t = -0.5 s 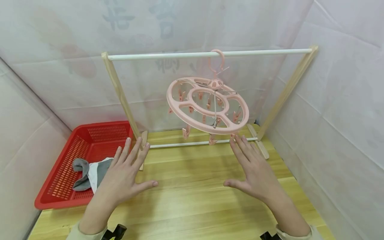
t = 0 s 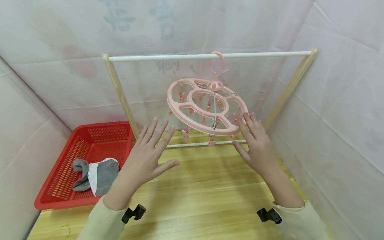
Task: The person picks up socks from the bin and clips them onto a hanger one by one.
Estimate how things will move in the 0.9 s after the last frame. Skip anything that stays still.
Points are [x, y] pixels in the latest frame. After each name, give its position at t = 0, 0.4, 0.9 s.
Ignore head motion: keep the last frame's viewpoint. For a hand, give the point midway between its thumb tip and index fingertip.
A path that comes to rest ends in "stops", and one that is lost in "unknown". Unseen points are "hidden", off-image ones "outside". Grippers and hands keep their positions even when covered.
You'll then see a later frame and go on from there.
left hand: [182, 146] [200, 132] [198, 133]

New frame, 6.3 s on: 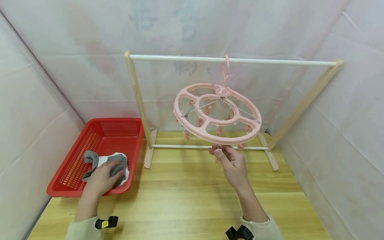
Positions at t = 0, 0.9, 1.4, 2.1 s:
gray sock: [118, 166] [120, 164] [118, 164] [127, 159]
left hand: [126, 169] [122, 171] [112, 166] [122, 155]

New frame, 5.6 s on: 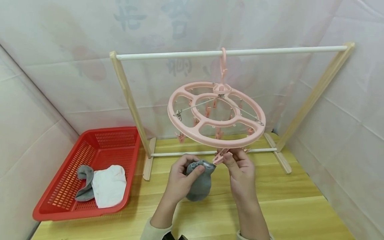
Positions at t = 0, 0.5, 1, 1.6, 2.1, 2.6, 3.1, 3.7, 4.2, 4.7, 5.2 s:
gray sock: [200, 181] [205, 182] [206, 180] [209, 181] [209, 178] [209, 177] [197, 184] stops
left hand: [208, 166] [211, 167] [212, 169] [217, 169] [215, 167] [214, 166] [211, 163] [217, 141] [207, 142] [215, 148] [213, 143]
right hand: [230, 150] [230, 152] [229, 152] [229, 156] [228, 157] [224, 157] [223, 159] [220, 159] [259, 146] [238, 145] [234, 151]

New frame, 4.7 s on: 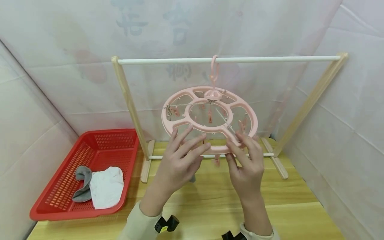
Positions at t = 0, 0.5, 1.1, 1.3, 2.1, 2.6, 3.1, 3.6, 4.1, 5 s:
left hand: [211, 149] [208, 145] [209, 146] [206, 143] [204, 143] [204, 146] [166, 158] [122, 168] [119, 175] [119, 186]
right hand: [233, 147] [228, 153] [208, 160] [212, 160] [214, 158] [218, 159] stops

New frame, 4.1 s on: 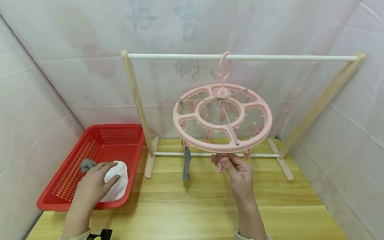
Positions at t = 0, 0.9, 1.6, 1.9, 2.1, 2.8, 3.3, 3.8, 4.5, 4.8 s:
white sock: [114, 182] [115, 180] [116, 181] [118, 179] [119, 179] [119, 178] [121, 177] [123, 173] [141, 162] [152, 169]
left hand: [124, 173] [123, 183] [124, 180] [122, 178] [126, 178] [124, 185] [122, 179] [121, 166] [142, 160] [151, 161]

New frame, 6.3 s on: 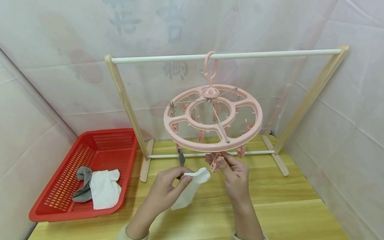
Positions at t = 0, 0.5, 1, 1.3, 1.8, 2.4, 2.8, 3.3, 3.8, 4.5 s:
white sock: [190, 187] [197, 187] [200, 184] [203, 181] [203, 181] [201, 181] [200, 183] [200, 177] stops
left hand: [198, 179] [207, 180] [212, 178] [212, 175] [212, 172] [211, 172] [208, 170] [209, 151] [206, 146] [200, 149]
right hand: [222, 155] [220, 156] [219, 156] [220, 156] [220, 157] [217, 157] [215, 158] [212, 158] [232, 156] [241, 148]

